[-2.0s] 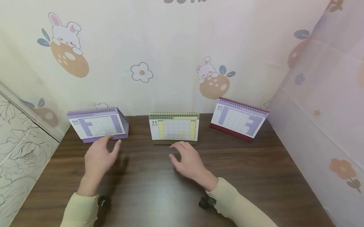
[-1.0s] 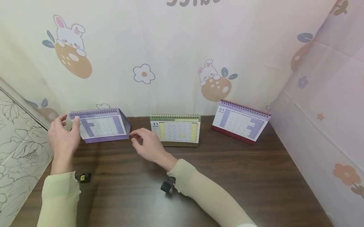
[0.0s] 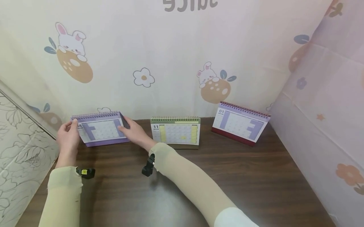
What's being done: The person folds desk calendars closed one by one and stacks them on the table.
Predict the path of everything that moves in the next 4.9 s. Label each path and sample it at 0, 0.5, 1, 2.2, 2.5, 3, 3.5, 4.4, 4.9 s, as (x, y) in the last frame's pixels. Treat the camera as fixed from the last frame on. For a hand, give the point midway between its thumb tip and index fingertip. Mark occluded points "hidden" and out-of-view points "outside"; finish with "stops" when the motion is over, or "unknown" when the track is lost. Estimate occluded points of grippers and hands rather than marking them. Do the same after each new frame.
purple desk calendar: (102, 129) (101, 132) (100, 136) (100, 137) (99, 136) (98, 135) (98, 135) (98, 137) (92, 138)
right hand: (125, 120) (126, 123) (127, 127) (126, 124) (125, 120) (121, 114) (119, 114) (117, 122) (118, 128)

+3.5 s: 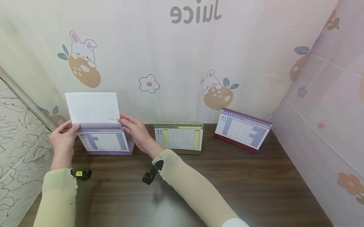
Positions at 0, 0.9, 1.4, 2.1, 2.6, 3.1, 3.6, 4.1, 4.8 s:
purple desk calendar: (104, 137) (104, 139) (98, 140) (103, 140) (104, 139) (104, 139) (104, 140) (106, 145) (123, 155)
right hand: (125, 117) (123, 125) (124, 131) (127, 136) (129, 135) (128, 134) (128, 136) (131, 140) (151, 149)

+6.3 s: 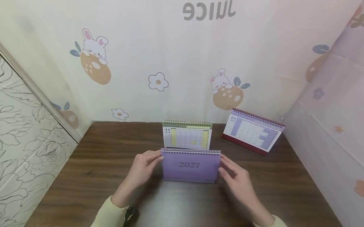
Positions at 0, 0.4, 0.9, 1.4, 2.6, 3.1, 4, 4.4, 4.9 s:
purple desk calendar: (191, 166) (192, 167) (192, 167) (192, 166) (191, 170) (190, 176) (188, 183) stops
left hand: (169, 156) (173, 161) (173, 164) (173, 174) (171, 172) (172, 174) (172, 181) (169, 179) (178, 188)
right hand: (225, 164) (226, 164) (224, 170) (223, 179) (223, 175) (221, 177) (218, 184) (218, 183) (213, 192)

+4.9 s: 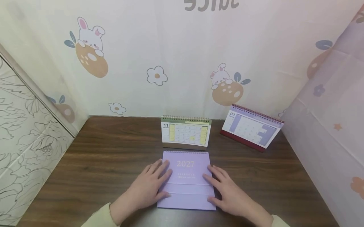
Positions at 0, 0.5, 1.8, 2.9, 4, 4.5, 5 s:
purple desk calendar: (186, 179) (186, 179) (186, 180) (187, 178) (178, 181) (164, 179) (145, 178)
left hand: (177, 184) (184, 193) (178, 181) (170, 172) (161, 174) (147, 175) (128, 170)
right hand: (211, 188) (205, 195) (215, 180) (218, 183) (210, 180) (195, 173) (175, 173)

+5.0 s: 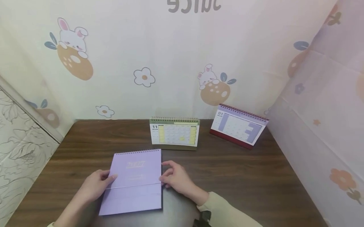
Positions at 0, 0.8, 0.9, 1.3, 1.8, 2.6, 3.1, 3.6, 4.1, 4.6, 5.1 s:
purple desk calendar: (134, 181) (110, 179) (108, 179) (105, 179) stops
left hand: (117, 174) (92, 172) unknown
right hand: (165, 174) (139, 172) (137, 172) (135, 173) (137, 177) (165, 163) (196, 151) (209, 134) (206, 131) stops

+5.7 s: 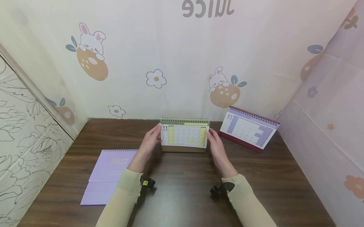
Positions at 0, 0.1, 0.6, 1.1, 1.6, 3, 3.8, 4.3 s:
right hand: (214, 129) (214, 129) (216, 127) stops

